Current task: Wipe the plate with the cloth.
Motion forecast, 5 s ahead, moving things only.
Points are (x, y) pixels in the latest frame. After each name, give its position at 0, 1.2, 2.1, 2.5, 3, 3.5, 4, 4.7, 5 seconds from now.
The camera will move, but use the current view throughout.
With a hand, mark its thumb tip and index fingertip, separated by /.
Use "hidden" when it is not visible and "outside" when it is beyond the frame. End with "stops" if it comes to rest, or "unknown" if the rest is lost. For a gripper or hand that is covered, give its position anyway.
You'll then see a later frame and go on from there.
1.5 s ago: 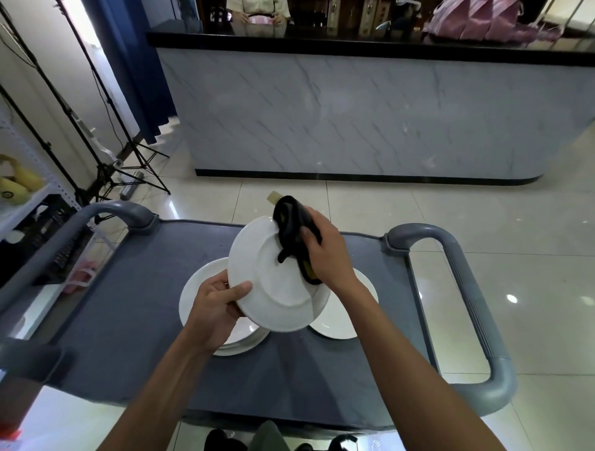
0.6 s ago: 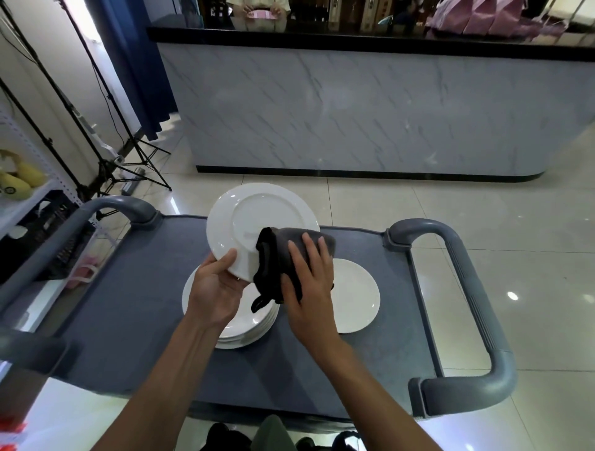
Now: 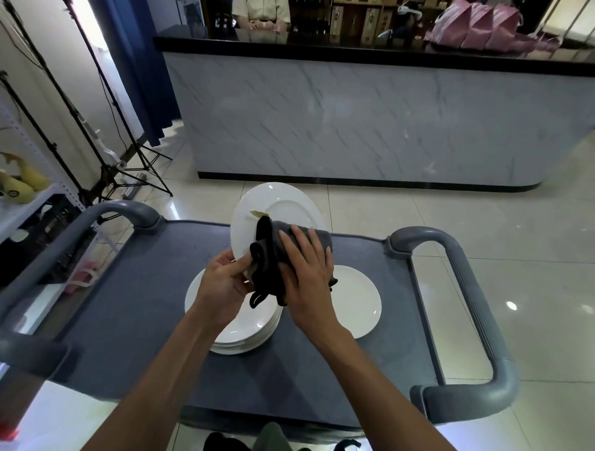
dark gray and yellow cloth: (279, 256) (341, 261) (408, 303) (410, 312) (401, 320) (390, 320) (368, 307) (242, 267) (214, 276)
white round plate: (278, 236) (300, 263) (350, 271) (346, 283) (341, 295) (336, 301) stops
left hand: (251, 253)/(263, 243) (278, 266)/(283, 259) (336, 291)/(350, 285) (325, 311)/(342, 304) (329, 330)/(348, 312) (322, 341)/(342, 326) (327, 331)/(319, 331) (192, 290)/(190, 288) (196, 297)/(188, 296)
right hand: (287, 260)/(283, 231) (351, 263)/(356, 240) (422, 308)/(432, 284) (423, 319)/(433, 295) (412, 326)/(422, 303) (401, 327)/(409, 304) (378, 311)/(384, 288) (256, 268)/(254, 245) (228, 279)/(222, 259)

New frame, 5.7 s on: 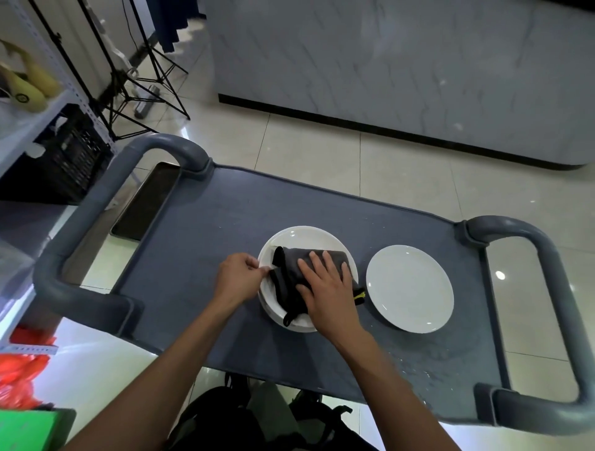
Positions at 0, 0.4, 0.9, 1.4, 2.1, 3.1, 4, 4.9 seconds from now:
dark gray and yellow cloth: (302, 277) (302, 276) (302, 273) (303, 270) (320, 216) (304, 248) (310, 224) (329, 219)
white round plate: (306, 273) (307, 272) (306, 270) (309, 268) (308, 256) (298, 216) (308, 242) (310, 248)
left hand: (268, 267)/(260, 273) (269, 264)/(263, 268) (269, 263)/(277, 264) (274, 266)/(293, 250) (270, 258)/(287, 235) (260, 238)/(272, 215) (269, 256)/(286, 229) (267, 258)/(284, 232)
right hand: (300, 282)/(301, 257) (302, 280)/(302, 254) (302, 276)/(304, 252) (304, 275)/(305, 250) (323, 219)/(325, 193) (309, 262)/(309, 233) (311, 230)/(308, 199) (337, 224)/(337, 194)

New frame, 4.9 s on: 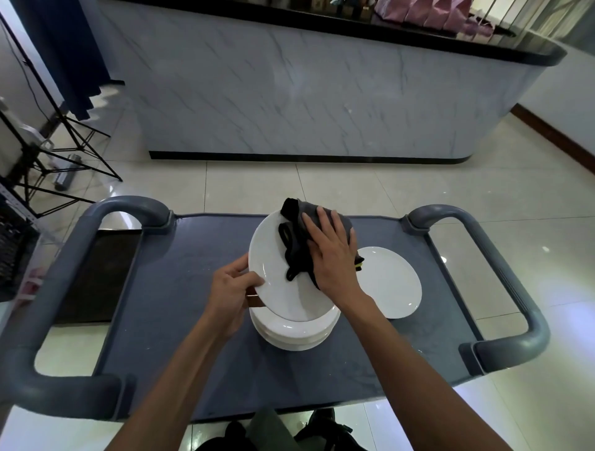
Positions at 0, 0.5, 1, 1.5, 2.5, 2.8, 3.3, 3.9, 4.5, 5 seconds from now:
dark gray and yellow cloth: (307, 236) (279, 254) (306, 233) (303, 252) (321, 238) (322, 235) (323, 241) (309, 273) (307, 279) (304, 270)
white round plate: (297, 265) (300, 277) (292, 264) (270, 238) (280, 254) (287, 250) (294, 253) (279, 268) (270, 247) (277, 250)
left hand: (262, 284)/(273, 256) (262, 289)/(275, 270) (258, 286)/(266, 256) (242, 269)/(248, 243) (241, 271)/(251, 246) (251, 263)/(258, 250) (239, 260)/(255, 275) (255, 269)/(263, 271) (244, 259)/(250, 251) (256, 271)/(260, 255)
right hand: (314, 238)/(308, 213) (281, 258)/(267, 231) (314, 234)/(310, 208) (311, 258)/(320, 229) (324, 243)/(329, 198) (333, 246)/(333, 200) (344, 254)/(335, 218) (328, 268)/(312, 253) (324, 290)/(317, 255) (315, 273)/(316, 247)

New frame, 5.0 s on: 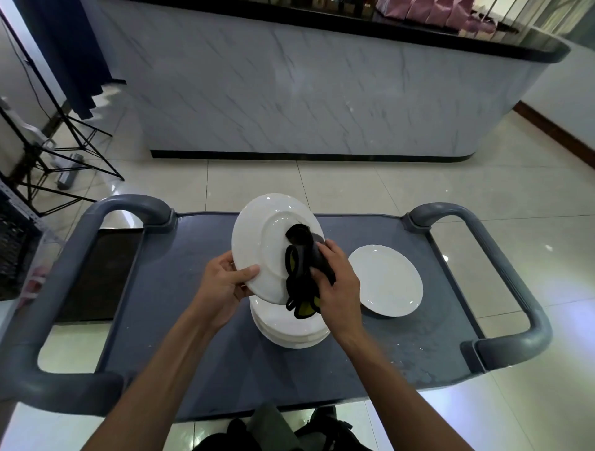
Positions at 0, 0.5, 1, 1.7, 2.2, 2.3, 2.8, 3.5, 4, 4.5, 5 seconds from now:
dark gray and yellow cloth: (305, 268) (315, 246) (288, 241) (297, 229) (302, 247) (300, 248) (288, 263) (416, 268) (468, 280) (478, 286) (469, 295)
white round plate: (278, 248) (289, 262) (291, 267) (286, 258) (270, 232) (270, 230) (271, 227) (368, 233) (400, 251) (397, 266) (392, 278)
left hand: (257, 268)/(261, 253) (267, 281)/(272, 261) (272, 278)/(276, 262) (266, 272)/(271, 255) (253, 253)/(256, 236) (254, 251)/(257, 234) (258, 244)/(260, 230) (360, 243)/(367, 236) (390, 272)/(401, 263) (390, 301)/(404, 285) (398, 311)/(404, 298)
right hand: (316, 270)/(317, 244) (327, 245)/(322, 221) (295, 237)/(284, 216) (311, 225)/(304, 200) (304, 248)/(320, 223) (302, 250)/(318, 226) (300, 274)/(302, 242) (428, 275)/(428, 250) (478, 288)/(483, 262) (489, 295)/(495, 270) (477, 302)/(477, 278)

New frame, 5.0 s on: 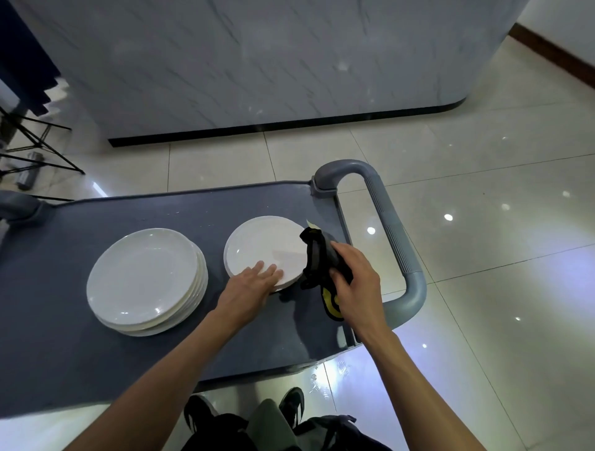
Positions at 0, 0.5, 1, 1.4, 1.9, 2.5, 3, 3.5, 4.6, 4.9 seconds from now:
dark gray and yellow cloth: (324, 265) (318, 269) (287, 259) (211, 254) (112, 257) (125, 272) (124, 273) (112, 276) (113, 249) (69, 263)
white round plate: (143, 276) (143, 276) (143, 276) (143, 276) (143, 276) (146, 276) (133, 274) (121, 273) (88, 237) (57, 221)
left hand: (265, 288)/(277, 272) (259, 305)/(272, 288) (249, 291)/(243, 292) (159, 280)/(159, 274) (101, 278)/(93, 277) (110, 277)/(101, 273) (93, 274)/(92, 268) (78, 294)/(95, 261) (59, 266)/(56, 234) (34, 253)/(29, 229)
right hand: (335, 271)/(331, 244) (331, 277)/(326, 250) (300, 266)/(292, 239) (226, 257)/(216, 232) (132, 257)/(113, 236) (133, 275)/(134, 252) (139, 287)/(132, 257) (121, 283)/(108, 260) (125, 257)/(113, 232) (85, 270)/(69, 246)

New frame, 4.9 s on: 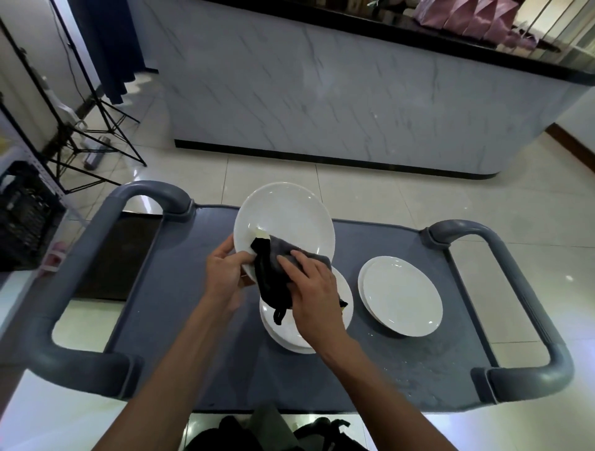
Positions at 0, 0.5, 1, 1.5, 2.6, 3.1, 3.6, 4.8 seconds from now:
dark gray and yellow cloth: (281, 273) (326, 244) (340, 225) (369, 258) (354, 232) (348, 200) (343, 224) (360, 212)
white round plate: (284, 234) (301, 244) (345, 255) (378, 248) (370, 249) (334, 235) (315, 211) (319, 229)
left hand: (255, 258)/(259, 236) (273, 264)/(276, 238) (318, 269)/(324, 241) (352, 267)/(358, 232) (340, 261)/(348, 231) (303, 249)/(308, 213) (290, 237)/(292, 203) (287, 245)/(293, 214)
right hand: (294, 283)/(284, 258) (341, 250)/(335, 229) (347, 230)/(337, 209) (374, 273)/(370, 247) (355, 240)/(352, 215) (361, 204)/(358, 179) (357, 232)/(359, 206) (369, 213)/(388, 188)

